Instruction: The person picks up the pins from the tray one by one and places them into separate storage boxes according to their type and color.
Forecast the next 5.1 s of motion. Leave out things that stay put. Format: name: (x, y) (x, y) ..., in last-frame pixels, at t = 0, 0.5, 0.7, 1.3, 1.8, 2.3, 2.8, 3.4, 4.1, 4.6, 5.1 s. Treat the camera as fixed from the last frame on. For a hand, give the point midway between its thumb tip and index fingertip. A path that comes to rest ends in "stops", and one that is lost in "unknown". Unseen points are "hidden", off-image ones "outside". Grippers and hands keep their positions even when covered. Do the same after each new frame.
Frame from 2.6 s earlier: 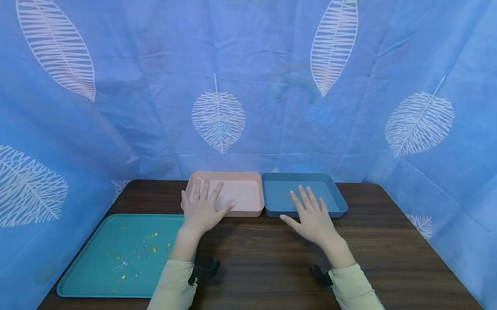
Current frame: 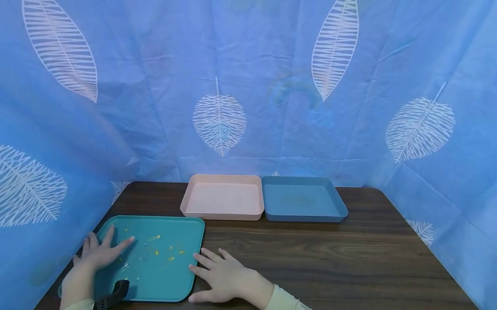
teal tray: (135, 257) (159, 259) (174, 259) (219, 260) (240, 261) (257, 260) (272, 260) stops
left hand: (127, 232) (146, 241) (158, 244) (193, 258) unknown
right hand: (195, 282) (219, 283) (234, 283) (277, 283) (295, 280) (311, 277) (323, 276) (323, 271) (310, 244) (303, 231) (302, 219)

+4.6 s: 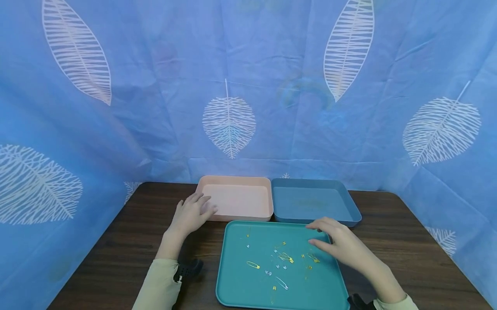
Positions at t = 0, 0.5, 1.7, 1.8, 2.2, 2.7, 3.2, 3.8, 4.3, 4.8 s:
gold safety pin: (282, 245) (282, 245) (282, 245) (282, 245) (282, 245) (282, 245) (284, 245) (283, 244) (279, 234) (269, 218)
right hand: (313, 236) (312, 223) (290, 236) (289, 239) (288, 244) (291, 246) (294, 247) (291, 245) (289, 234) (278, 220)

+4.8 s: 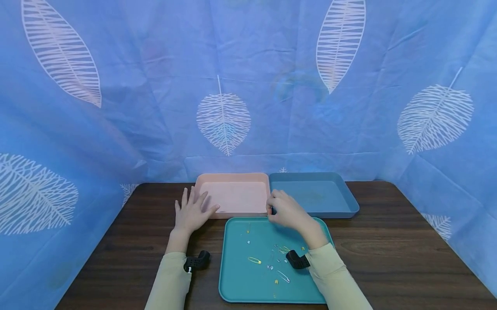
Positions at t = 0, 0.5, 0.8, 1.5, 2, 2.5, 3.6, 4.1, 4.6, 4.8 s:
gold safety pin: (266, 216) (260, 202) (256, 195) (253, 189) (253, 186) hidden hidden hidden (253, 187) (253, 187)
right hand: (277, 215) (270, 198) (266, 193) (262, 187) (260, 182) (260, 179) (258, 197) (253, 212) (252, 228) (252, 232)

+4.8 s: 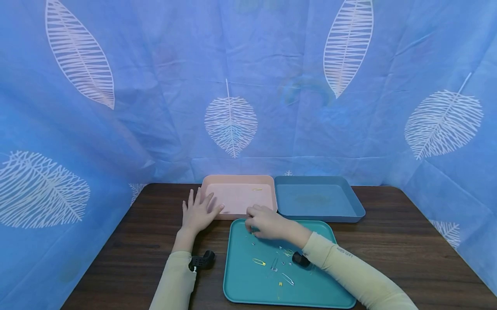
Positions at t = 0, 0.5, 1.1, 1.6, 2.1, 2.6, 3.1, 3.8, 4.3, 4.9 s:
gold safety pin: (253, 232) (253, 233) (254, 233) (253, 232) (252, 218) (252, 204) (251, 194) stops
right hand: (257, 233) (258, 232) (263, 232) (261, 229) (259, 216) (258, 202) (257, 193) (257, 188) stops

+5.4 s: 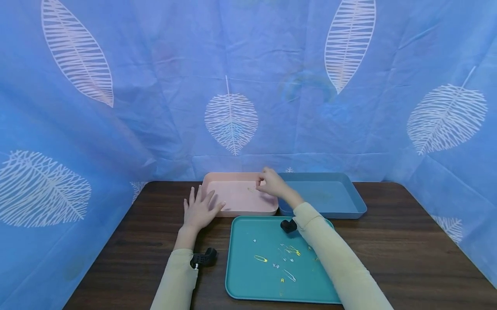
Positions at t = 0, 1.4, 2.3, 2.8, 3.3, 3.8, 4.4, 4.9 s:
gold safety pin: (260, 258) (260, 258) (260, 258) (260, 258) (261, 259) (261, 255) (261, 235) (261, 214)
right hand: (263, 188) (271, 215) (262, 244) (263, 258) (263, 257) (264, 251) (264, 230) (265, 211)

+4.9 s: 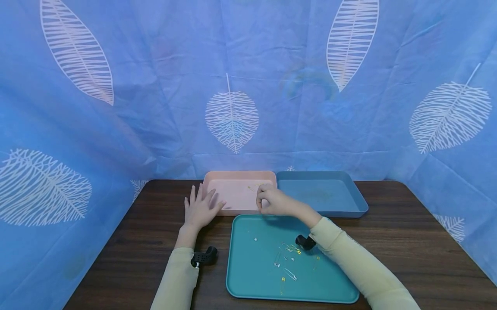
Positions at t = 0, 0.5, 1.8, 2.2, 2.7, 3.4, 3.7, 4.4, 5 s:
gold safety pin: (262, 213) (263, 200) (258, 196) stops
right hand: (266, 210) (268, 198) (270, 187) (275, 186) (280, 189) (294, 198) (301, 203) (320, 218) (329, 241)

